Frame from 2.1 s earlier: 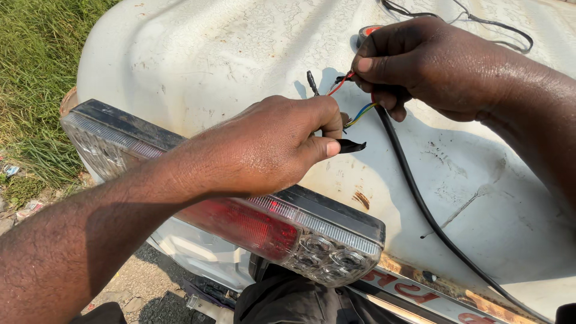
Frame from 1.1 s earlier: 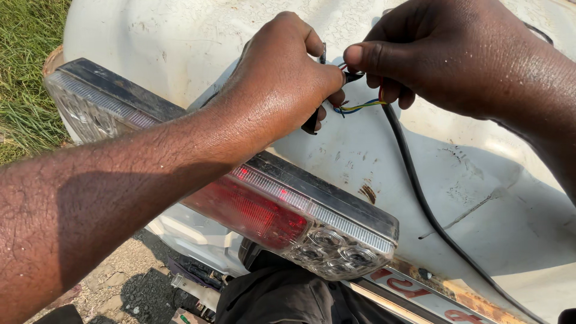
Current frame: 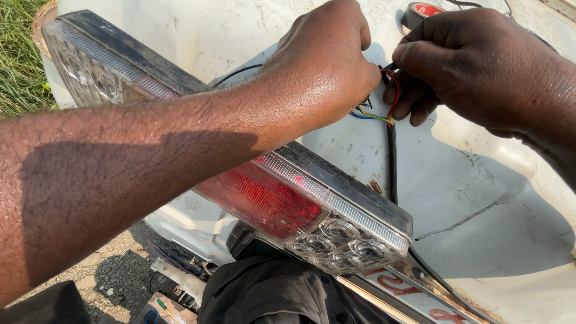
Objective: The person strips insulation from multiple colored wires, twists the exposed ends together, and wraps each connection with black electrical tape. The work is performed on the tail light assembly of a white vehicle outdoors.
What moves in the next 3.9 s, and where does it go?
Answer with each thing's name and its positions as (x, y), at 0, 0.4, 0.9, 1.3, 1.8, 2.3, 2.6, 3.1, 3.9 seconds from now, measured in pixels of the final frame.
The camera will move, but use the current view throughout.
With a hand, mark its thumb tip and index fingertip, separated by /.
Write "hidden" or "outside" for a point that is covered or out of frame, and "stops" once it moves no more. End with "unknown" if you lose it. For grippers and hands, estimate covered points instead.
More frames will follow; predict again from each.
black cable with spliced colored wires: (383, 112) (381, 113) (384, 112) (394, 107) (395, 112) (404, 108) (405, 108) (399, 114) (397, 118)
strip of black electrical tape: (387, 71) (391, 74) (394, 67) (401, 63) (398, 58) (395, 53) (422, 23) (414, 38) (402, 60)
left hand: (361, 77)/(348, 70) (359, 81)/(347, 79) (371, 75)/(350, 67) (393, 64)/(379, 53) (384, 59)/(379, 44) (417, 34)/(416, 40) (395, 53)/(394, 45) unknown
right hand: (402, 50)/(400, 71) (405, 77)/(390, 69) (405, 56)/(397, 72) (415, 55)/(408, 64) (401, 77)/(401, 69) (417, 82)/(436, 73) (421, 79)/(430, 70) (409, 90)/(412, 71) (409, 94)/(412, 79)

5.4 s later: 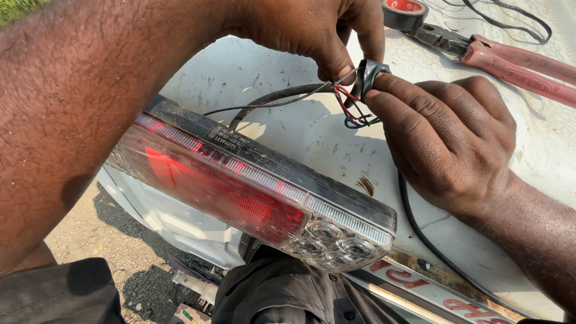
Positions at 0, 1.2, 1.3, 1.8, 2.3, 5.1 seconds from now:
strip of black electrical tape: (366, 77) (366, 72) (368, 75) (365, 77) (370, 67) (358, 94)
left hand: (346, 91)/(367, 75) (341, 88)/(392, 38) (339, 97)/(396, 45) (339, 101)/(389, 51) (367, 74)/(405, 51) (382, 59)/(374, 45)
right hand: (387, 102)/(377, 89) (365, 97)/(373, 85) (369, 94)/(371, 83) (375, 96)/(378, 87) (378, 92)/(378, 91) (372, 125)/(370, 106)

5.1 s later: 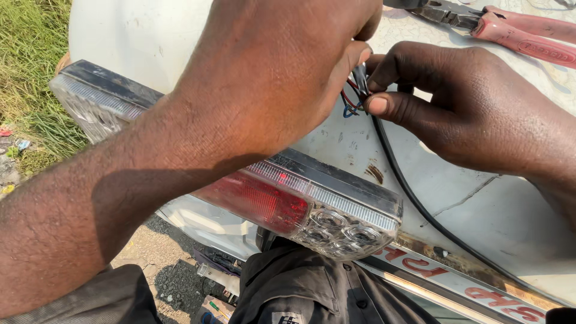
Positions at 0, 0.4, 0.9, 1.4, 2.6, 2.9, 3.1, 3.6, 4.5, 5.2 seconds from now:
black cable with spliced colored wires: (357, 103) (369, 94) (359, 90) (349, 93) (355, 102) (350, 95) (366, 102) (368, 94) (360, 94) (358, 95)
strip of black electrical tape: (361, 79) (369, 56) (354, 58) (345, 76) (349, 89) (338, 84) (348, 90) (362, 74) (352, 76) (342, 76)
left hand: (381, 41)/(372, 26) (360, 72)/(358, 48) (349, 98)/(350, 51) (323, 81)/(342, 65) (341, 85)/(351, 31) (330, 73)/(338, 20) (333, 67)/(348, 14) (343, 56)/(340, 30) (335, 83)/(321, 66) (334, 92)/(338, 58)
right hand: (379, 110)/(377, 91) (382, 68)/(378, 61) (368, 85)/(369, 67) (364, 90)/(366, 67) (362, 94)/(382, 77) (359, 98)/(356, 71) (358, 69)/(363, 54) (366, 67)/(359, 60) (365, 88)/(362, 81) (365, 102)/(361, 80)

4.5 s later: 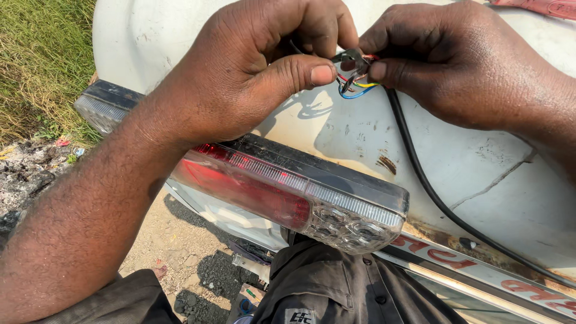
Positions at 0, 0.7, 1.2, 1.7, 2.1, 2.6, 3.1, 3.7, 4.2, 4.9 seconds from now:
black cable with spliced colored wires: (364, 83) (363, 84) (353, 82) (377, 86) (383, 88) (370, 95) (366, 103) (370, 92) (378, 97) (370, 89)
strip of black electrical tape: (355, 65) (342, 68) (348, 35) (358, 40) (365, 43) (369, 69) (366, 87) (388, 71) (392, 42) (377, 58)
left hand: (332, 76)/(316, 61) (335, 85)/(335, 49) (310, 15)/(336, 11) unknown
right hand: (372, 75)/(369, 68) (373, 90)/(368, 67) (359, 97)/(372, 77) (380, 54)/(377, 56) (376, 52)/(371, 47) (389, 64)/(391, 45) (379, 86)/(367, 59) (406, 56)/(381, 32) (390, 23)/(381, 47) (380, 70)/(386, 52)

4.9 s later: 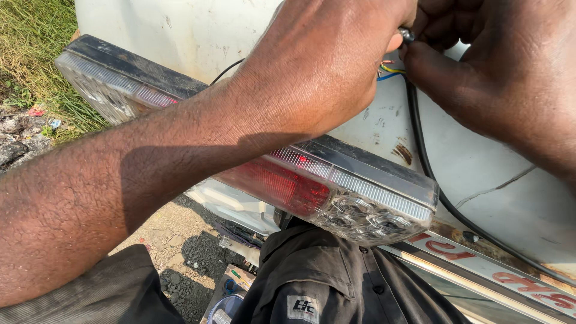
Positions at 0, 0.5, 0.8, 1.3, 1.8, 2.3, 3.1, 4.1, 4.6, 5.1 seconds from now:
black cable with spliced colored wires: (394, 70) (388, 77) (391, 65) (386, 69) (384, 69) (378, 72) (407, 88) (388, 67) (410, 75) (399, 64)
strip of black electrical tape: (406, 35) (388, 57) (417, 24) (397, 48) (392, 47) (378, 80) (425, 19) (389, 48) (424, 29) (409, 39)
left hand: (414, 30)/(409, 25) (386, 22)/(386, 27) (377, 14)/(372, 27) (383, 12)/(376, 24) (378, 10)/(370, 26) (389, 26)/(385, 42) (378, 53)/(382, 49) (394, 18)/(381, 34) (396, 33)/(412, 31) (392, 26)/(407, 16)
right hand: (405, 51)/(414, 31) (413, 50)/(410, 36) (429, 39)/(417, 11) (431, 35)/(402, 20) (399, 78)/(396, 13) (405, 59)/(409, 35) (407, 41)/(407, 45) (415, 47)/(427, 30) outside/(414, 11) (414, 61)/(410, 38)

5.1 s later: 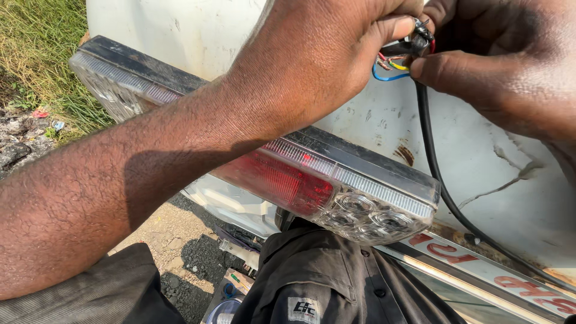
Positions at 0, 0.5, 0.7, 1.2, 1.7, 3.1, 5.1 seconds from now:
black cable with spliced colored wires: (401, 67) (403, 62) (413, 68) (393, 55) (400, 47) (398, 6) (418, 32)
strip of black electrical tape: (411, 43) (412, 25) (409, 25) (403, 27) hidden hidden outside
left hand: (394, 30)/(409, 20) (383, 26)/(398, 11) (390, 20)/(391, 11) (357, 27)/(386, 12) (381, 14)/(376, 13) (327, 8)/(323, 14) (312, 43)/(345, 11)
right hand: (416, 64)/(412, 42) (416, 35)/(413, 20) (418, 18)/(410, 31) (402, 47)/(401, 29) (401, 35)/(391, 24) (394, 14)/(396, 13) (437, 40)/(430, 14)

